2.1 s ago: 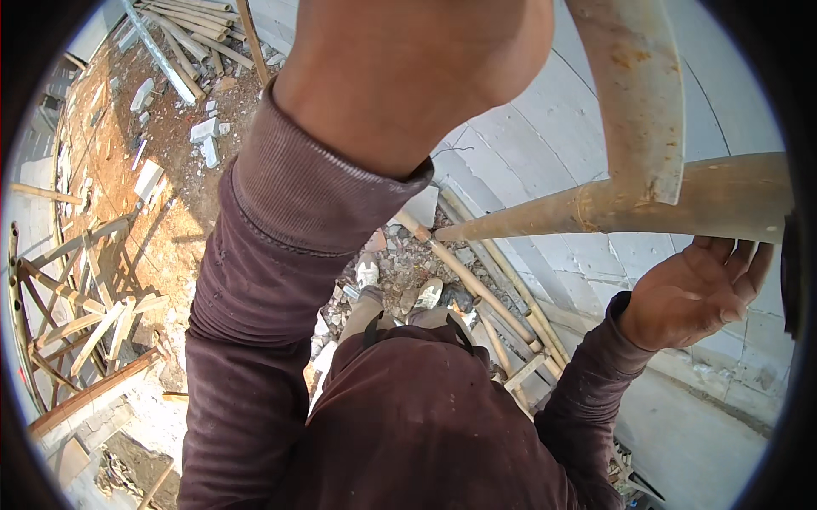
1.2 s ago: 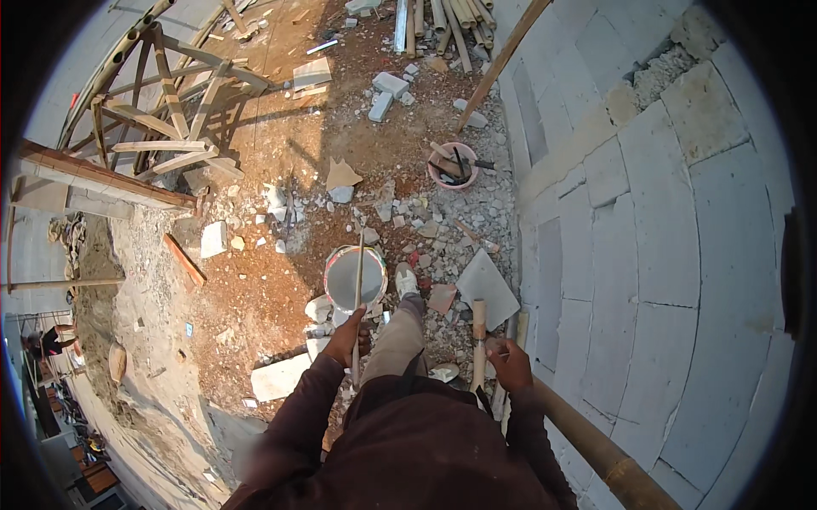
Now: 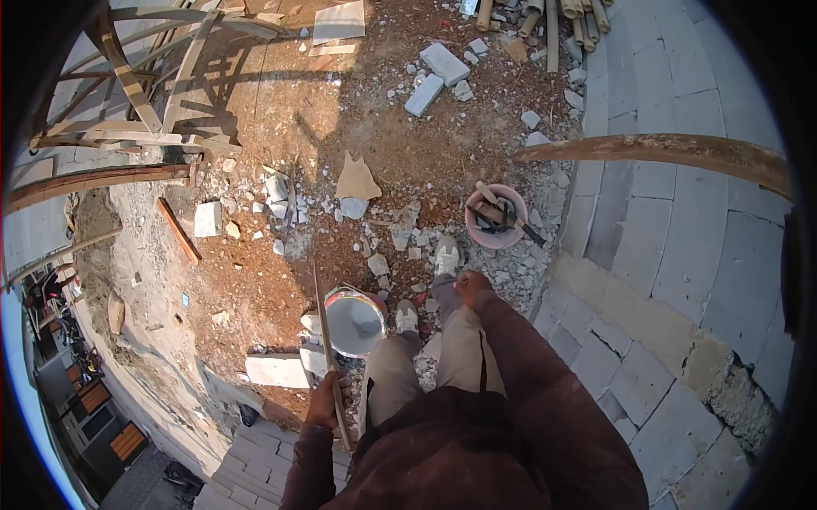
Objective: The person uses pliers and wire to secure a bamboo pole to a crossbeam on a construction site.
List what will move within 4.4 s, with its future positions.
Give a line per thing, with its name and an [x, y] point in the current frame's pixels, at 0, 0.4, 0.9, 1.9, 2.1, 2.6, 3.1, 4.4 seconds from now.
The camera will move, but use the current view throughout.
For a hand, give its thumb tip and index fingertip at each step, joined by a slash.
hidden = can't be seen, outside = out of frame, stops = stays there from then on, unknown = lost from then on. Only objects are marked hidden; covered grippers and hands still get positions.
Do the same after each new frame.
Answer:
flat wooden stick: [329, 357] [353, 339] [365, 324] [310, 273] [313, 278] [322, 400] outside [121, 483]
thin dark tie wire strands: hidden hidden hidden hidden hidden [394, 443] outside outside
left hand: [331, 366]/[347, 370] [367, 360]/[376, 361] [388, 350]/[395, 354] [306, 268]/[327, 266] [319, 280]/[339, 282] [348, 414]/[374, 415] [465, 503]/[459, 479] outside/[270, 500]
right hand: [453, 282]/[460, 282] [444, 263]/[446, 264] [417, 245]/[416, 243] [444, 356]/[426, 339] [421, 410]/[405, 391] [424, 451]/[417, 431] outside outside/[251, 508]

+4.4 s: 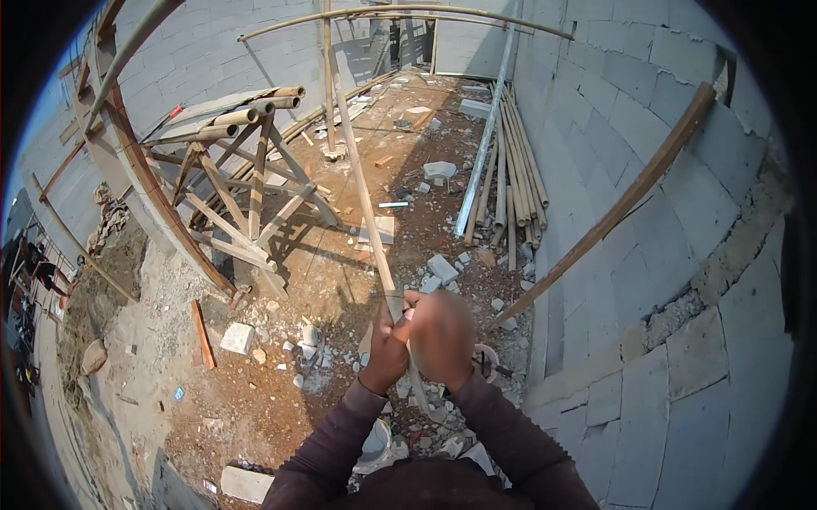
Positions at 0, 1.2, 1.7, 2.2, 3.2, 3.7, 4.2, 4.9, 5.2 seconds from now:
flat wooden stick: [377, 245] [489, 339] [460, 415] [436, 436] stops
thin dark tie wire strands: [406, 306] [560, 469] [547, 479] [545, 417] [530, 377] [464, 402] [420, 413] [429, 364] [362, 302]
left hand: [411, 307]/[413, 305] [490, 316]/[499, 325] [499, 416]/[497, 424] [552, 412]/[562, 409] [488, 262]/[498, 255] [436, 299]/[450, 295] [350, 349]/[358, 346] [369, 317]/[377, 316] [306, 302]/[311, 299]
right hand: [423, 301]/[410, 296] [578, 493]/[572, 490] [567, 482]/[558, 483] [551, 423]/[532, 428] [556, 435]/[542, 453] [491, 455]/[480, 468] [476, 434]/[473, 448] [474, 378]/[474, 392] [418, 298]/[422, 310]

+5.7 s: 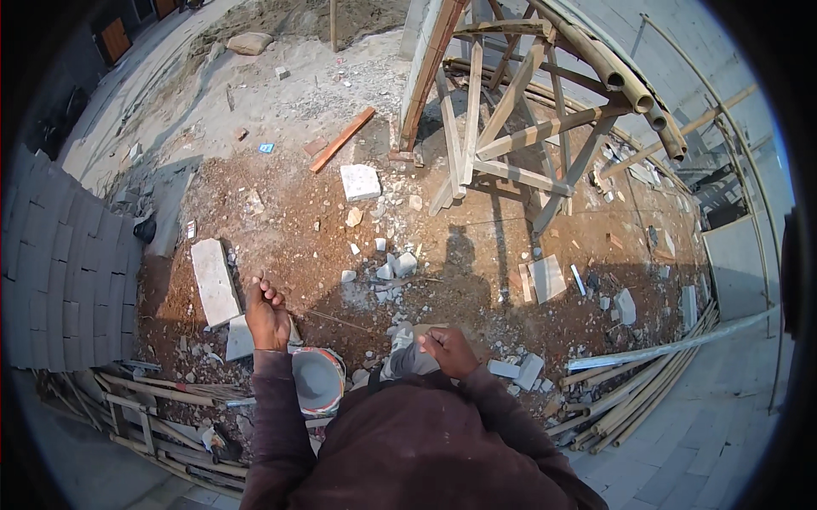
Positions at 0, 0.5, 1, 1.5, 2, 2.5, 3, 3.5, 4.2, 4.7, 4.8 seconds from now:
thin dark tie wire strands: [342, 321] [353, 253] hidden hidden hidden [331, 157] [293, 246] [214, 285] [123, 344] [113, 377] [114, 392]
left hand: [255, 276]/[261, 267] [274, 216]/[280, 210] [303, 183]/[309, 184] [342, 198]/[349, 201] [342, 167]/[348, 169] [305, 168]/[310, 165] [253, 271]/[256, 262] [213, 290]/[216, 283] [106, 369]/[117, 372] [110, 405]/[111, 392] [109, 418]/[108, 404]
right hand: [422, 335]/[428, 347] [416, 253]/[425, 267] [406, 224]/[412, 235] [404, 203]/[405, 206] [409, 182]/[413, 184] [344, 138]/[342, 143] [249, 157]/[238, 160] [188, 292]/[189, 304] [130, 331]/[127, 322] [109, 357]/[114, 359] [112, 368]/[120, 368]

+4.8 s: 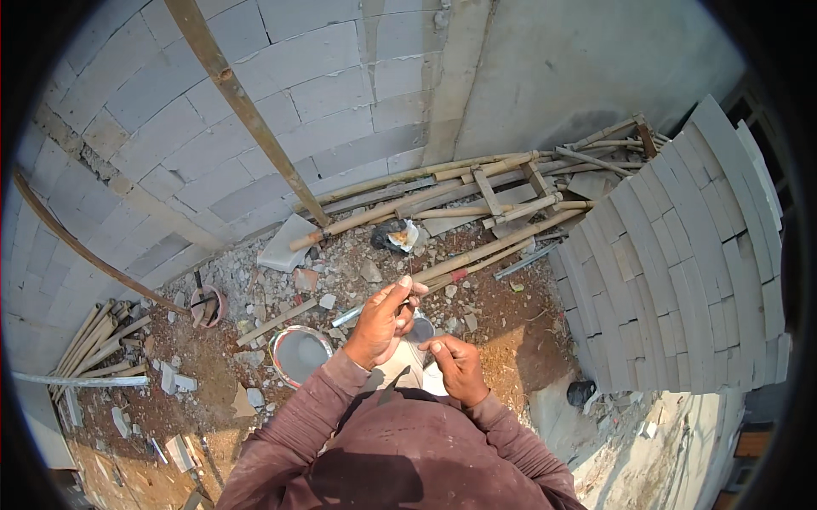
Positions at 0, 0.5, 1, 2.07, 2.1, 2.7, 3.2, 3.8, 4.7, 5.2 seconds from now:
thin dark tie wire strands: [415, 314] [392, 203] [279, 228] [262, 184] [269, 198] [224, 233] [258, 331] [266, 332] [247, 341] [235, 326]
left hand: [402, 277]/[422, 288] [349, 167]/[363, 173] [174, 265]/[187, 258] [193, 192]/[201, 185] [198, 200]/[206, 193] [144, 265]/[150, 246] [259, 457]/[221, 435] [276, 443]/[251, 445] [280, 432]/[248, 447] [223, 405]/[204, 405]
right hand: [435, 342]/[426, 344] [429, 222]/[431, 236] [345, 194]/[365, 204] [295, 176]/[305, 190] [296, 182]/[306, 194] [259, 208]/[273, 217] [273, 270]/[292, 271] [284, 266]/[303, 267] [244, 273]/[257, 251] [250, 263]/[251, 264]

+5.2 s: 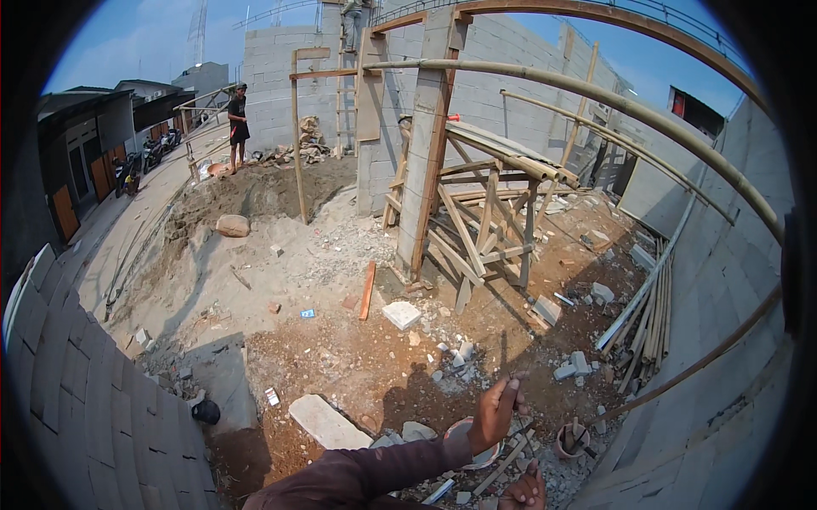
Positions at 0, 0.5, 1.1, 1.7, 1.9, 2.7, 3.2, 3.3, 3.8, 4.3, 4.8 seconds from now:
thin dark tie wire strands: [526, 431] [534, 414] [532, 434] [486, 481] [489, 479] [490, 425] [504, 441] [503, 439] [497, 435] [480, 428] [492, 416]
left hand: [513, 380]/[526, 372] [531, 360]/[539, 350] [516, 368]/[528, 372] [502, 446]/[507, 455] [506, 431]/[510, 441] [494, 430]/[496, 445] [512, 403]/[516, 420] [511, 406]/[515, 422] [509, 400]/[515, 419] [485, 362]/[489, 374] [511, 363]/[515, 370]
right hand: [536, 475]/[534, 474] [544, 472]/[541, 486] [530, 482]/[509, 485] [486, 508]/[469, 505] outside [482, 490]/[476, 495] [503, 464]/[490, 468] [505, 470]/[494, 472] [487, 477]/[476, 488] [466, 487]/[463, 490] [483, 475]/[468, 476]

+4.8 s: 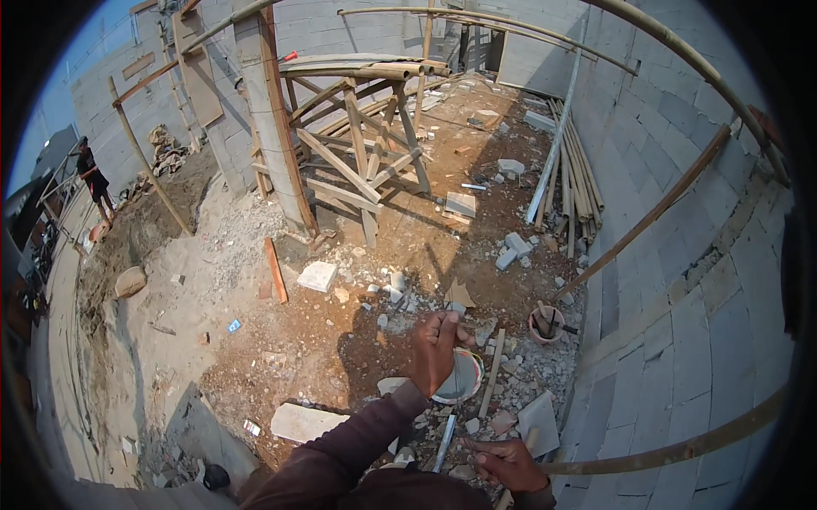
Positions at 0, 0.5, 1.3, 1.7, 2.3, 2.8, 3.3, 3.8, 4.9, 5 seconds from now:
thin dark tie wire strands: [457, 382] [461, 399] [476, 383] [452, 415] [461, 448] [500, 483] [530, 500] [529, 494] [710, 495] hidden
left hand: [452, 312]/[460, 316] [448, 309]/[464, 313] [418, 334]/[433, 335] [427, 347]/[441, 354] [453, 401]/[456, 406] [479, 446]/[477, 456] [483, 407]/[476, 404] [478, 411]/[477, 408] outside outside/[633, 509]
right hand: [480, 449]/[465, 454] [483, 464]/[481, 476] [533, 414]/[528, 430] [474, 479]/[484, 492] [467, 483]/[469, 493] [511, 501]/[510, 502] [536, 503]/[534, 504] [534, 499]/[532, 500] outside outside

